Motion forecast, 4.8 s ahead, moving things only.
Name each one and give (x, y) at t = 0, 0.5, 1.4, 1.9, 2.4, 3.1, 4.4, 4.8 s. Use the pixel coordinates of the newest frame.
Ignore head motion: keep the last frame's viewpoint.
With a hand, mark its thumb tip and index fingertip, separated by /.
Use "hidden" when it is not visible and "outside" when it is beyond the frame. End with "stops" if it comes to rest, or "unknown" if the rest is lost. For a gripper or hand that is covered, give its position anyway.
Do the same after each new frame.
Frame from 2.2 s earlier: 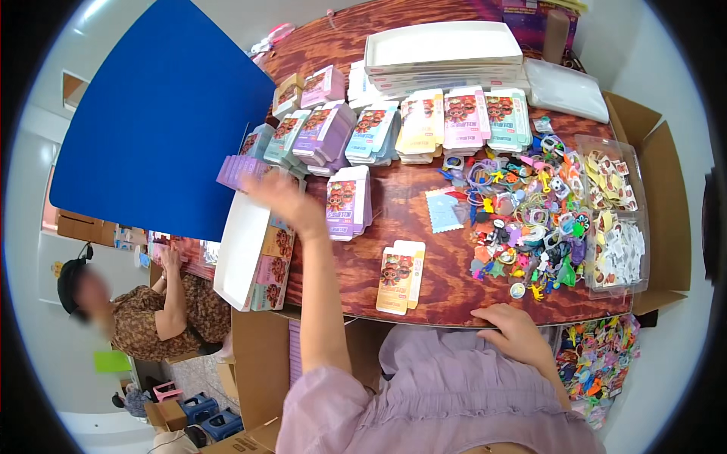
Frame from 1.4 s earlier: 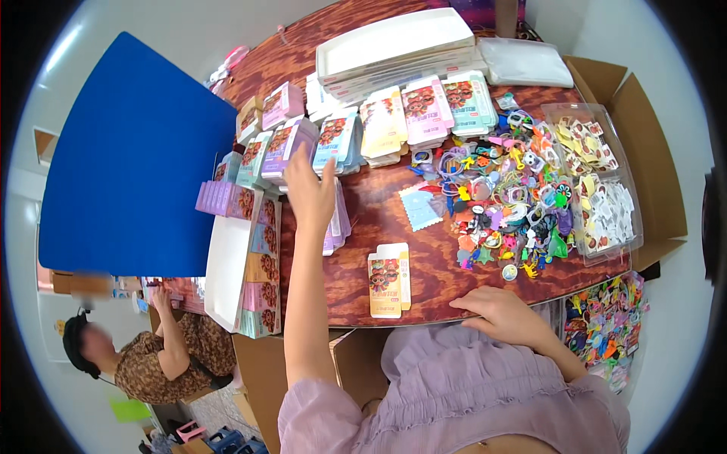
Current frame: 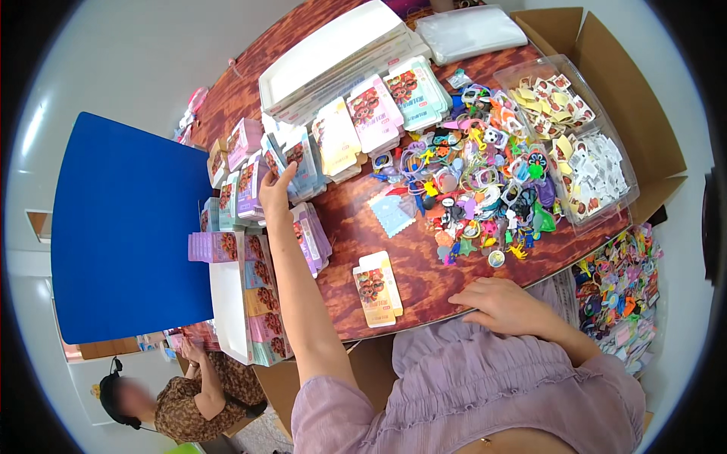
stack of flat blue cartons: (276, 159) (261, 171) (352, 279) (361, 290) (362, 293) (357, 296) (355, 296) (359, 303)
blue cartoon carton: hidden hidden hidden hidden hidden hidden (348, 299) (390, 293)
left hand: (291, 165)/(278, 166) (271, 179)/(263, 174) (367, 294)/(346, 278) (370, 307)/(358, 284) (370, 310)/(361, 286) (364, 312)/(358, 288) (374, 311)/(325, 301) (411, 303)/(369, 285)
right hand: (465, 322)/(456, 301) (468, 322)/(458, 302) (449, 358)/(437, 340) (360, 294)/(357, 263) (362, 295)/(359, 266) (362, 297)/(354, 270) (340, 203)/(342, 199) (405, 289)/(401, 275)

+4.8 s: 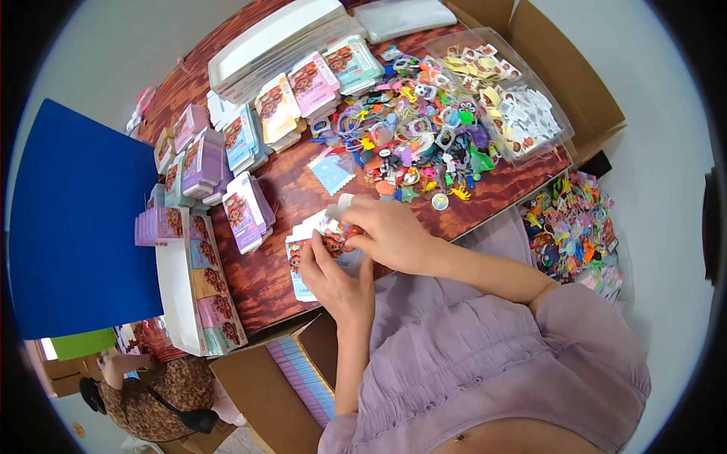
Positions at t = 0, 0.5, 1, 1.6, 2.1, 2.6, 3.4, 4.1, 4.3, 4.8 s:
blue cartoon carton: (338, 242) (376, 264) (383, 254) (386, 267) (391, 270) (391, 274) (386, 282) (331, 241) stops
left hand: (361, 254)/(316, 234) (385, 274)/(382, 245) (372, 266)/(341, 238) (378, 277)/(358, 254) (382, 270)/(349, 237) (382, 275)/(355, 238) (375, 277)/(363, 250) (354, 258)/(313, 243) stops
right hand: (353, 234)/(347, 219) (385, 247)/(371, 234) (385, 234)/(388, 218) (388, 245)/(380, 238) (382, 242)/(381, 239) (385, 238)/(386, 238) (395, 263)/(389, 256) (339, 170)/(318, 160) (341, 167)/(325, 157) (349, 150)/(353, 150)

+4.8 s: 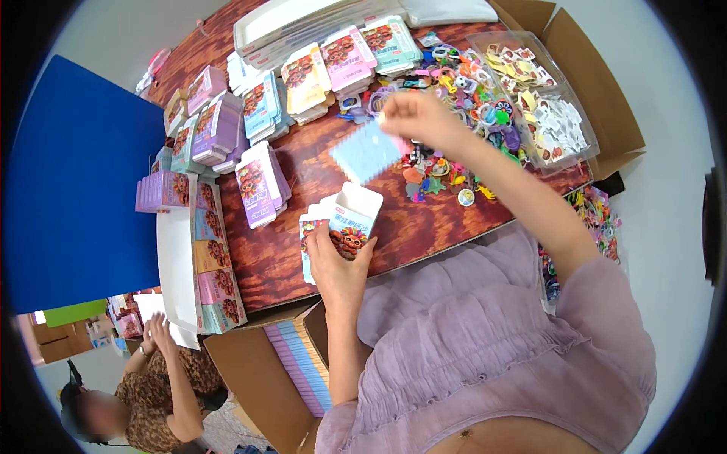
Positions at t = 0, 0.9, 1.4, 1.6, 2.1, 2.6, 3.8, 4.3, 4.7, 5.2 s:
blue cartoon carton: (353, 224) (369, 225) (356, 230) (356, 227) (358, 231) (358, 222) (354, 241) (374, 242) (382, 238) (390, 224)
small purple looped toy: hidden hidden (384, 113) (389, 111) (380, 122) (401, 138) (399, 255) (379, 244) (386, 218) hidden
left hand: (370, 243)/(328, 223) (383, 247)/(344, 215) (371, 253)/(334, 221) (372, 252)/(332, 219) (376, 254)/(336, 221) (370, 245)/(330, 219) (378, 246)/(327, 224) (388, 252)/(350, 222) (403, 251)/(364, 221) (407, 239)/(366, 210)
right hand: (381, 131)/(385, 132) (387, 115)/(384, 113) (391, 109)/(394, 108) (398, 91)/(400, 96) (375, 115)/(379, 106) (395, 158)/(389, 141) (383, 243)/(375, 231) (377, 232)/(369, 225) (390, 215)/(372, 202) (422, 227)/(400, 191)

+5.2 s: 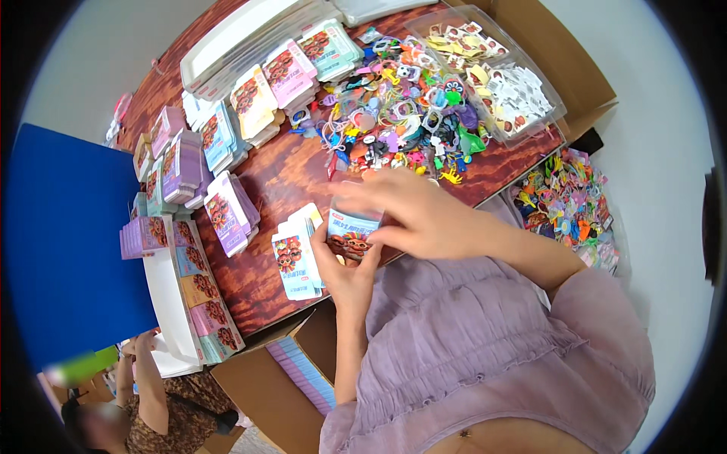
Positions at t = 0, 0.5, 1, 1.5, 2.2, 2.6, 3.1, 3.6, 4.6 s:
blue cartoon carton: (353, 230) (349, 245) (369, 234) (376, 212) (367, 209) (368, 211) (368, 215) (399, 203) (519, 141)
small white sticker: hidden hidden hidden hidden hidden (518, 84) (488, 85) (510, 85) (514, 92)
left hand: (377, 242)/(330, 220) (354, 252)/(342, 226) (395, 254)/(345, 205) (395, 239)/(357, 196) (384, 237)/(349, 197) (385, 238)/(349, 197) (386, 242)/(351, 199) (411, 231)/(379, 182) (508, 167)/(502, 111)
right hand: (381, 229)/(351, 197) (480, 169)/(469, 156) (466, 172)/(461, 159) (526, 164)/(524, 167) (511, 96)/(514, 95) (516, 91)/(517, 86) (484, 86)/(487, 84) (512, 87)/(514, 85) (512, 95)/(512, 92)

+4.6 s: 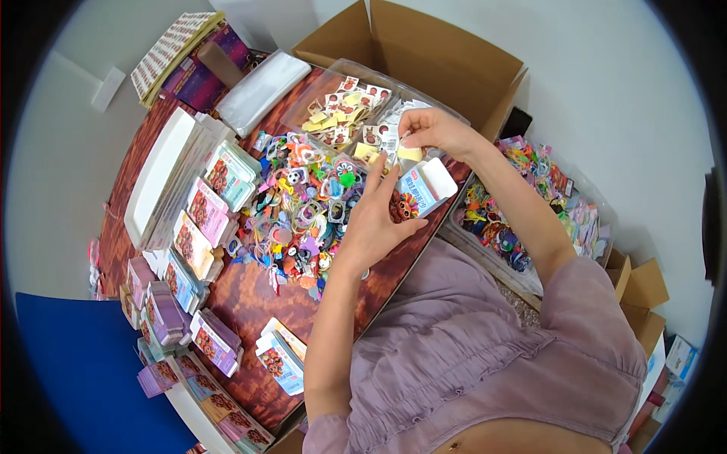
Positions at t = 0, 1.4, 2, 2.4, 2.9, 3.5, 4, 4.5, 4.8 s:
blue cartoon carton: (424, 191) (300, 321) (316, 342) (332, 342) (335, 356) (255, 401) stops
blue cartoon carton: (277, 367) (277, 367) (277, 367) (277, 367) (277, 367) (283, 367) (311, 371) (324, 338) (333, 347)
left hand: (422, 223)/(397, 169) (329, 322)/(291, 317) (330, 345)/(301, 330) (340, 346)/(303, 330) (341, 355)/(320, 337) (285, 389)/(255, 388) (343, 374)/(322, 347) (326, 352)/(301, 340) (335, 354)/(306, 343)
right hand: (403, 144)/(402, 139) (315, 299)/(297, 284) (324, 315)/(311, 317) (326, 318)/(327, 314) (344, 333)/(332, 331) (281, 359)/(272, 352) (307, 357)/(296, 352) (320, 322)/(310, 320) (327, 329)/(311, 321)

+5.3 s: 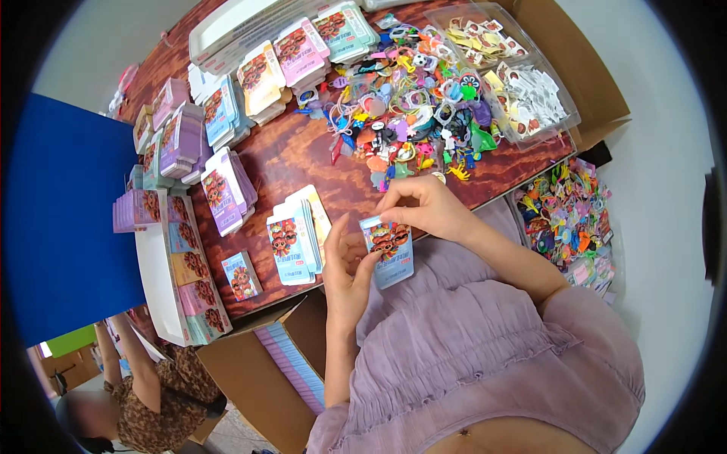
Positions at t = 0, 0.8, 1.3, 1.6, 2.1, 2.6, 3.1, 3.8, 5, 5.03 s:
blue cartoon carton: (389, 249) (389, 201) (474, 202) (473, 191) (467, 195) (454, 200) (435, 208) (443, 212) (419, 205) (416, 203)
bunch of pastel packets: hidden (586, 302) (586, 302) (586, 302) (586, 302) (588, 298) (594, 295) (599, 297) (614, 296) (616, 295)
left hand: (377, 254)/(344, 216) (386, 215)/(345, 166) (460, 219)/(431, 158) (452, 208)/(431, 156) (453, 210)/(419, 166) (443, 214)/(405, 172) (424, 225)/(389, 195) (431, 226)/(396, 197) (406, 216)/(379, 187) (405, 213)/(376, 183)
right hand: (385, 218)/(385, 216) (439, 211)/(427, 212) (556, 299)/(561, 305) (553, 295)/(572, 303) (555, 296)/(578, 293) (562, 298)/(580, 297) (572, 302)/(580, 303) (578, 306)/(585, 305) (599, 314)/(614, 300) (601, 315)/(616, 299)

